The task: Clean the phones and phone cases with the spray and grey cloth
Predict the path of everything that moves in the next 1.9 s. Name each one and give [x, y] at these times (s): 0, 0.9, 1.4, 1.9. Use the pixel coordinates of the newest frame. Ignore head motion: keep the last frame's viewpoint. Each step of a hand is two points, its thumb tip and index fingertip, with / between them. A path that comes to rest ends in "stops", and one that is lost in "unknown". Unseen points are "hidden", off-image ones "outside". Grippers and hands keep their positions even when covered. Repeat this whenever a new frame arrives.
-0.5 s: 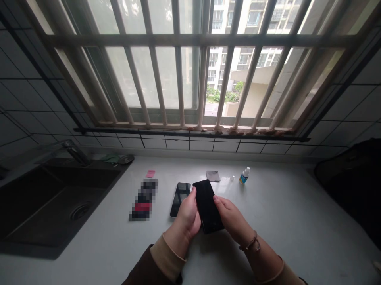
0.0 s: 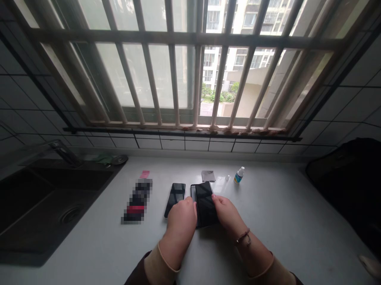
left hand: [193, 203]/[191, 207] [195, 206]/[192, 210] [200, 208]/[198, 204] unknown
right hand: [211, 193]/[207, 206] [207, 201]/[208, 199] [207, 199]/[209, 198] [210, 196]/[209, 196]

